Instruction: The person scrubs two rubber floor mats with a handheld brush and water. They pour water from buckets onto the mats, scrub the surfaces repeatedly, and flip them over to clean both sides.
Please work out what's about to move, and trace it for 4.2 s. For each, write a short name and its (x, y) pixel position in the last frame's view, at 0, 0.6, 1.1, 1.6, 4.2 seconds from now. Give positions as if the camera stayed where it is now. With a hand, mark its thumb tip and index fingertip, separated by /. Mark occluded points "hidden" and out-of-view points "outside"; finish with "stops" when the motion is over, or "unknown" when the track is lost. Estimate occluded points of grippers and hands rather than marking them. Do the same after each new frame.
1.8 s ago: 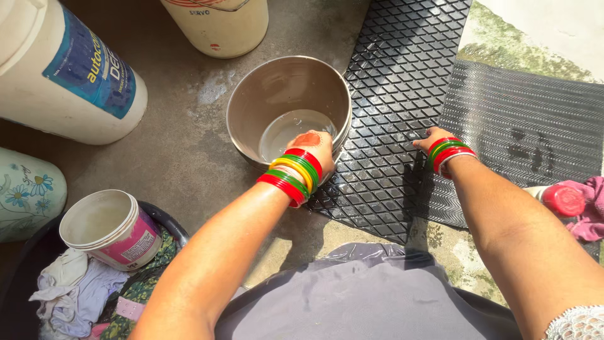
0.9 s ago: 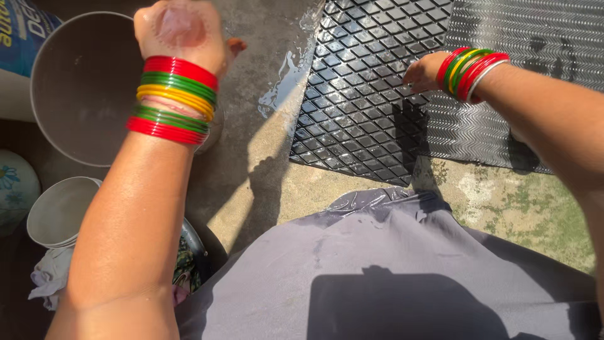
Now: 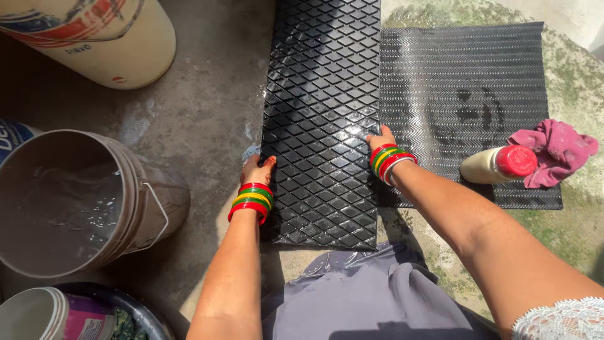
black diamond-pattern rubber mat: (323, 113) (277, 153) (280, 168) stops
white bottle with red cap: (497, 164) (497, 164) (497, 164) (480, 171) hidden
left hand: (274, 159)/(266, 166) (254, 210)/(229, 203) (396, 164)/(394, 130) (500, 190)/(511, 162) outside
right hand: (366, 136)/(379, 126) (341, 136)/(336, 125) (422, 164)/(428, 134) (492, 201)/(517, 181) (90, 337)/outside

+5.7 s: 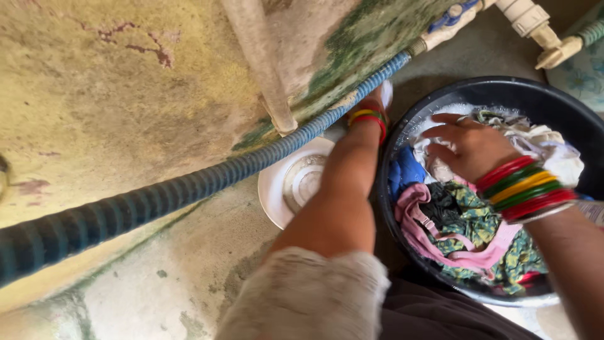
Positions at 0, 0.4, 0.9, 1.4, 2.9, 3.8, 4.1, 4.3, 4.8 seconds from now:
brown plastic bucket: hidden outside outside (590, 295) outside outside stops
handheld scrub brush: (385, 93) (446, 133) outside outside outside outside outside outside outside
left hand: (394, 111)/(373, 80) (462, 167)/(441, 110) (585, 311)/(592, 274) (534, 297)/(538, 299) outside outside outside outside outside/(508, 328)
right hand: (437, 149)/(426, 136) (514, 153)/(497, 146) outside outside outside outside outside outside outside

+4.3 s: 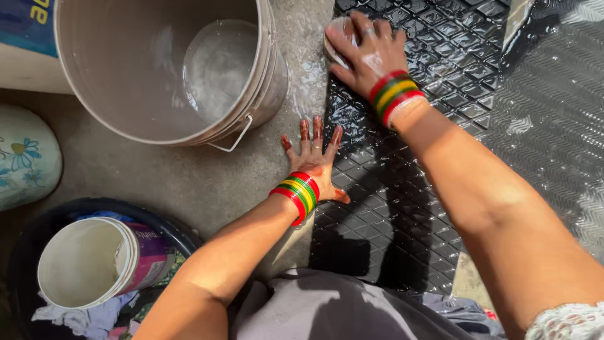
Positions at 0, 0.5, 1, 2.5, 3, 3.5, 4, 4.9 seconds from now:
black diamond-pattern rubber mat: (406, 118) (406, 118) (406, 118) (406, 118) (406, 118) (412, 104) (421, 104) (440, 110)
handheld scrub brush: (343, 42) (342, 19) (428, 53) (388, 174) (356, 138) (460, 148) (457, 180) (418, 183)
left hand: (346, 200)/(333, 120) (353, 198)/(316, 119) (355, 196)/(318, 121) (328, 228)/(333, 157) (334, 218)/(324, 172) (348, 185)/(333, 153) (343, 169)/(329, 131) (341, 205)/(311, 131)
right hand: (335, 68)/(330, 31) (330, 48)/(327, 9) (414, 77)/(421, 44) (385, 202)/(379, 175) (346, 163)/(346, 131) (435, 149)/(487, 129) (469, 137)/(505, 134) (403, 203)/(399, 177)

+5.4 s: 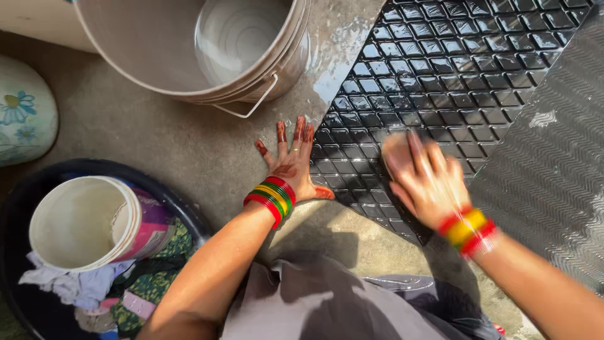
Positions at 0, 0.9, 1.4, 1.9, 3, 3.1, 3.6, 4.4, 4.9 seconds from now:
black diamond-pattern rubber mat: (444, 90) (444, 90) (444, 90) (444, 90) (444, 90) (444, 90) (450, 49) outside outside
handheld scrub brush: (401, 154) (363, 135) (411, 212) (360, 172) (351, 195) (323, 167) (389, 175) (381, 177) (426, 160)
left hand: (335, 196)/(311, 118) (320, 192)/(314, 126) (318, 183)/(317, 141) (312, 183)/(310, 147) (293, 213)/(310, 167) (290, 215)/(310, 172) (313, 122)/(310, 133) (329, 232)/(319, 232) (240, 124)/(238, 102)
right hand: (393, 189)/(392, 158) (361, 165)/(352, 136) (412, 240)/(396, 218) (361, 201)/(348, 176) (351, 217)/(340, 194) (320, 192)/(309, 163) (380, 192)/(388, 155) (370, 197)/(382, 152) (437, 121)/(412, 127)

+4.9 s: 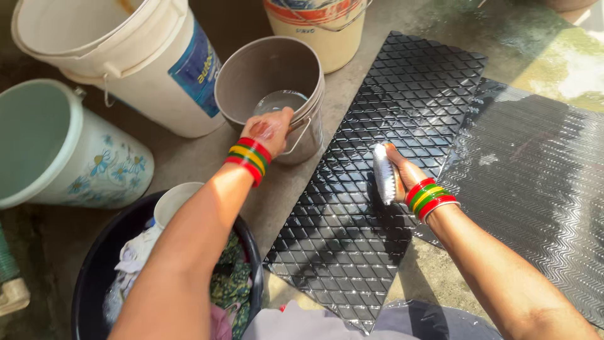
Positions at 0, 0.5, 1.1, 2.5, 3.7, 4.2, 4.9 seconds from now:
brown plastic bucket: (271, 97) (368, 210) (399, 134) (291, 54) stops
handheld scrub brush: (387, 174) hidden hidden (386, 79) (432, 100) (409, 42) (448, 67)
left hand: (283, 132)/(285, 120) (406, 137)/(382, 115) (474, 68)/(453, 51) (399, 124)/(357, 96) (404, 114)/(356, 92) (408, 114)/(360, 93) (446, 123)/(406, 92)
right hand: (387, 147)/(376, 156) (412, 132)/(396, 136) (429, 75)/(408, 78) (386, 98)/(380, 79) (427, 115)/(421, 97) (403, 61)/(401, 41) (439, 80)/(440, 62)

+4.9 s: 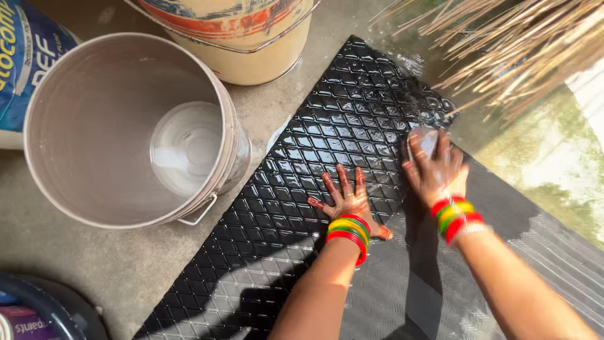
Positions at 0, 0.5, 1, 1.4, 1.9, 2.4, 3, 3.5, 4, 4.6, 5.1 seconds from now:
handheld scrub brush: (424, 145) (436, 153) (453, 130) (443, 143) (426, 152) (418, 166) (403, 192) (374, 231) (339, 196) (335, 246) (279, 215)
left hand: (395, 236)/(360, 168) (401, 244)/(365, 172) (403, 248)/(366, 174) (402, 244)/(365, 172) (400, 242)/(365, 169) (402, 243)/(368, 172) (400, 244)/(367, 173) (335, 260)/(293, 192) (331, 267)/(290, 199) (299, 290)/(262, 230) (268, 286)/(267, 246)
right hand: (409, 159)/(416, 134) (417, 159)/(427, 133) (436, 139)/(452, 116) (424, 159)/(434, 128) (418, 173)/(421, 148) (405, 189)/(404, 158) (391, 204)/(388, 178) (368, 253)/(361, 229) (336, 218)/(326, 194) (337, 272)/(327, 257) (277, 234)/(269, 209)

